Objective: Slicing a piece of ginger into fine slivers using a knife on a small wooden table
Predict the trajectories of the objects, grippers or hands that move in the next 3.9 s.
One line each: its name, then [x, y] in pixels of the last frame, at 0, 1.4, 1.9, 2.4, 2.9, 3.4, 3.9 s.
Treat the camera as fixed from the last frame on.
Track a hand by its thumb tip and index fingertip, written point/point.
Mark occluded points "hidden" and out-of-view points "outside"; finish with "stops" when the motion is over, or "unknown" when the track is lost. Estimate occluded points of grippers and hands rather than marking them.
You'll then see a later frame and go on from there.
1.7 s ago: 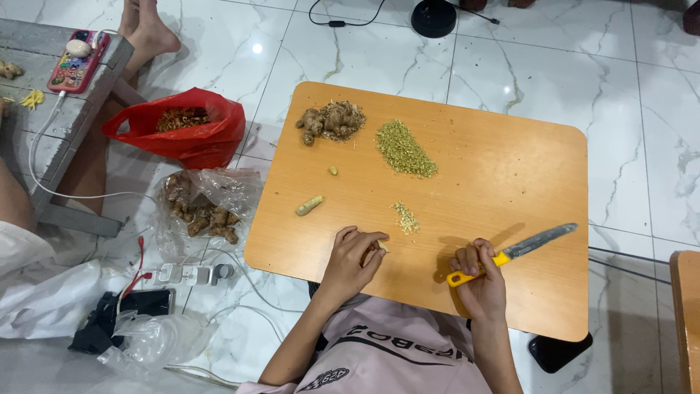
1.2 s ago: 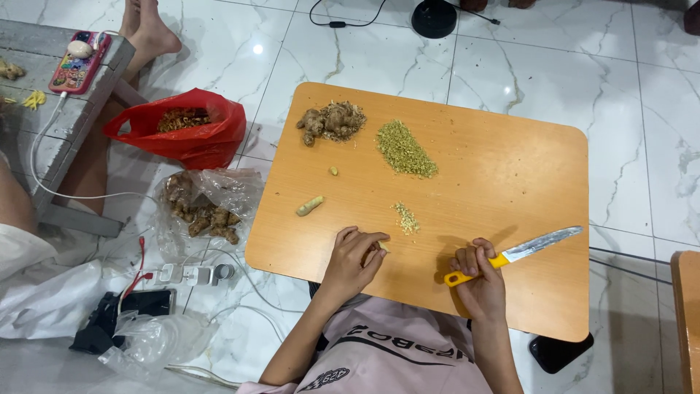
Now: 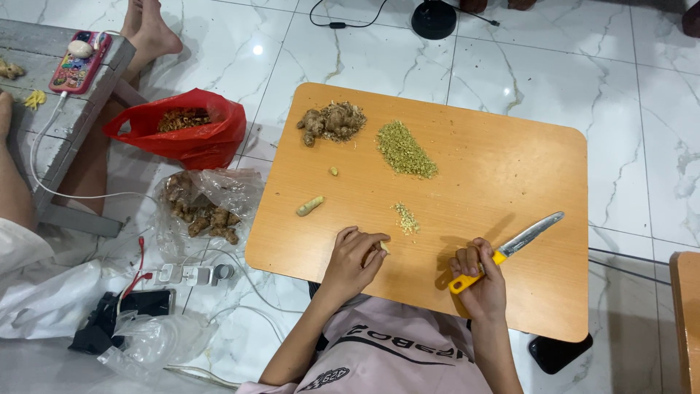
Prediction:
knife with yellow handle: [505, 252] [501, 257] [501, 257] [498, 253] [497, 255] [458, 259] [419, 258]
thin pale ginger slice: [385, 247] [369, 241] [369, 241] [370, 241] [373, 244] [377, 249] [378, 251]
left hand: [383, 252]/[388, 239] outside outside [362, 243]/[366, 235] [381, 263]/[379, 261] [375, 255]/[372, 247] [379, 262]/[379, 258]
right hand: [485, 248]/[480, 241] [486, 253]/[478, 246] [486, 254]/[478, 246] [483, 251]/[476, 245] [484, 251]/[475, 247] [442, 278]/[455, 258] [423, 285]/[420, 258]

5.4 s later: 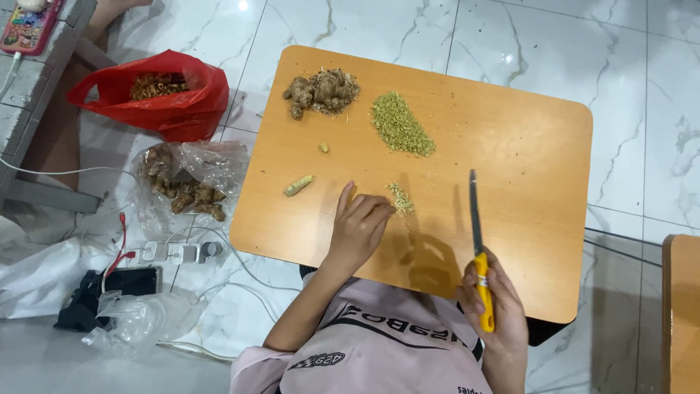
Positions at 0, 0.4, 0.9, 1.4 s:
knife with yellow handle: [479, 250] [448, 253] [461, 258] [412, 259]
left hand: [388, 215]/[393, 210] [401, 235]/[425, 209] [385, 207]/[393, 202] [353, 227]/[354, 219]
right hand: [491, 271]/[479, 246] [458, 272]/[451, 249] [467, 278]/[470, 254] [419, 286]/[421, 253]

